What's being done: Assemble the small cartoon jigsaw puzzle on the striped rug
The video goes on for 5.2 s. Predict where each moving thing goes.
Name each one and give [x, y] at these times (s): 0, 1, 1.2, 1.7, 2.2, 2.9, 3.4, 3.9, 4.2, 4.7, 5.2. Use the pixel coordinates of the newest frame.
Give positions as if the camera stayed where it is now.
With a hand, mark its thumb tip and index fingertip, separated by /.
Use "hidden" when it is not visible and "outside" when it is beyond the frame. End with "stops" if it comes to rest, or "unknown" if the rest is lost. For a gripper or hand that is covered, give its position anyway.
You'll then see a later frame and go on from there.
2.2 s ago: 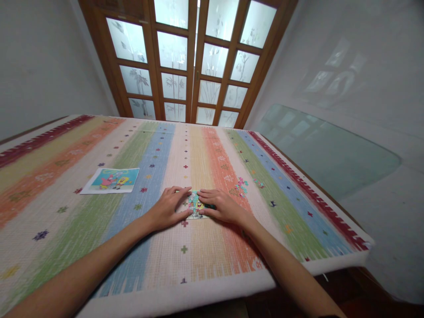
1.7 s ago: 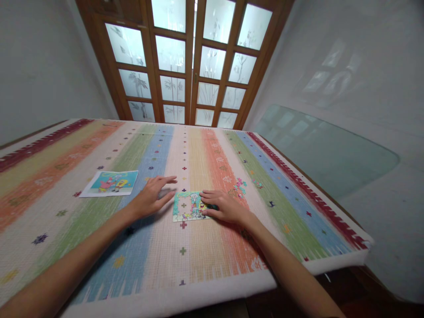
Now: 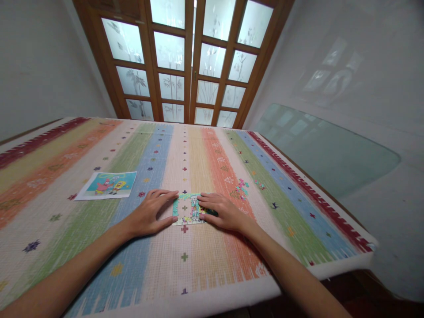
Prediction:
left hand: [174, 217]/[179, 196] [173, 212]/[179, 198] [172, 211]/[179, 204] [172, 216]/[177, 213] [173, 216]/[178, 213] [173, 217]/[180, 215] [174, 218]/[180, 217] [173, 222]/[178, 196] stops
right hand: [200, 218]/[194, 208] [198, 219]/[192, 213] [198, 219]/[193, 213] [198, 219]/[193, 213] [199, 219]/[193, 213] [199, 219]/[193, 213] [198, 219]/[193, 213] [198, 219]/[193, 213] [199, 219]/[193, 213] [203, 222]/[197, 205] [208, 218]/[202, 196]

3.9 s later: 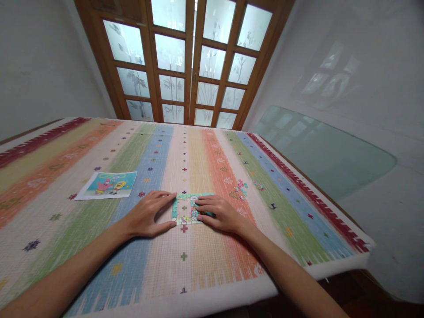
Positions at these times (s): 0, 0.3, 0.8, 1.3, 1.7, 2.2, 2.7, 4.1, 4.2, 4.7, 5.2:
pink jigsaw piece: hidden hidden hidden hidden hidden hidden hidden [239, 185] [238, 183] [194, 204] [184, 213]
left hand: [173, 221]/[178, 196] [172, 218]/[178, 197] [172, 217]/[178, 198] [172, 217]/[177, 198] [172, 214]/[177, 206] [173, 215]/[178, 209] [173, 213]/[179, 210] [170, 209]/[179, 208] [170, 209]/[179, 208] [172, 212]/[180, 209] [174, 221]/[179, 207]
right hand: [198, 219]/[192, 213] [198, 218]/[193, 213] [202, 222]/[197, 205] [207, 218]/[201, 197] [215, 216]/[209, 200] [215, 215]/[211, 206] [213, 212]/[211, 208] [238, 180]/[240, 183] [235, 179]/[238, 182] [194, 203]/[193, 204] [185, 212]/[180, 214]

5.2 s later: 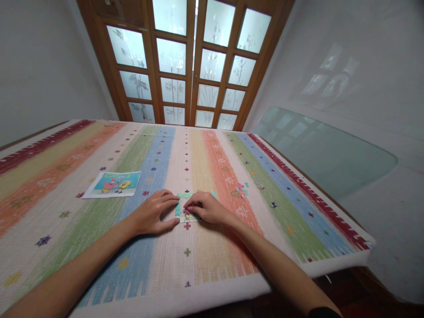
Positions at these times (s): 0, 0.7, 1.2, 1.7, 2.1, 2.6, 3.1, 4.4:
pink and turquoise jigsaw piece: [241, 185] [241, 185] [242, 185] [242, 184] [242, 186] [229, 183] [191, 210] [189, 211]
right hand: [188, 210]/[183, 213] [186, 212]/[184, 214] [215, 183]/[211, 186] [246, 184]/[241, 184] [241, 186]/[240, 187] [228, 187]/[226, 185] [190, 211]/[190, 212] [192, 212]/[192, 215]

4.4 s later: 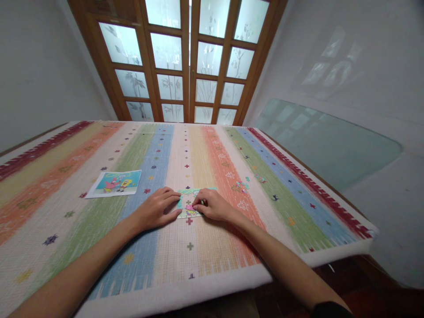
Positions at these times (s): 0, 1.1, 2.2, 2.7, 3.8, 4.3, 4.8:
pale multicolored jigsaw piece: [236, 187] [236, 187] [225, 184] [193, 195] hidden hidden hidden
right hand: [194, 207]/[194, 210] [237, 181]/[231, 183] [223, 187]/[223, 185] [193, 198]/[192, 195] [242, 189]/[240, 190] [246, 194]/[244, 191] [246, 194]/[245, 191]

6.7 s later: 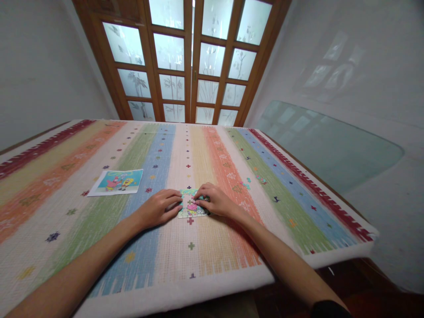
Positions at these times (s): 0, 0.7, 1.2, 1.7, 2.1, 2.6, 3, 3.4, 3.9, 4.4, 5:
turquoise patterned jigsaw piece: [246, 185] [246, 185] [246, 185] [246, 185] [244, 183] [234, 185] [200, 200] [206, 200] [197, 197] [191, 201] [190, 202]
right hand: [195, 202]/[194, 202] [200, 201]/[192, 208] [241, 174]/[231, 174] [264, 177]/[258, 178] [243, 185]/[240, 182] [234, 185]/[233, 187] [202, 202]/[198, 205] [205, 203]/[208, 204] [199, 201]/[196, 201] [191, 204]/[191, 203] [191, 205]/[190, 206]

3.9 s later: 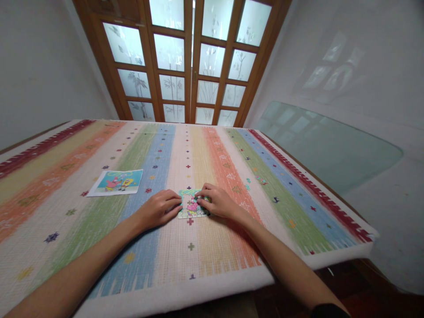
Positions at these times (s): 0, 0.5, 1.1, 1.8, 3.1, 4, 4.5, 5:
turquoise patterned jigsaw piece: [197, 198] [191, 201] [190, 203] [189, 204] [189, 204] hidden hidden hidden
turquoise jigsaw piece: [248, 187] [248, 187] [248, 187] hidden [209, 195] [194, 199] [188, 199] [187, 202]
right hand: [199, 202]/[195, 201] [191, 205]/[191, 204] [191, 205]/[190, 207] [245, 170]/[237, 170] [213, 195]/[208, 198] [194, 204]/[192, 204] [192, 202]/[186, 203] [189, 207]/[186, 206]

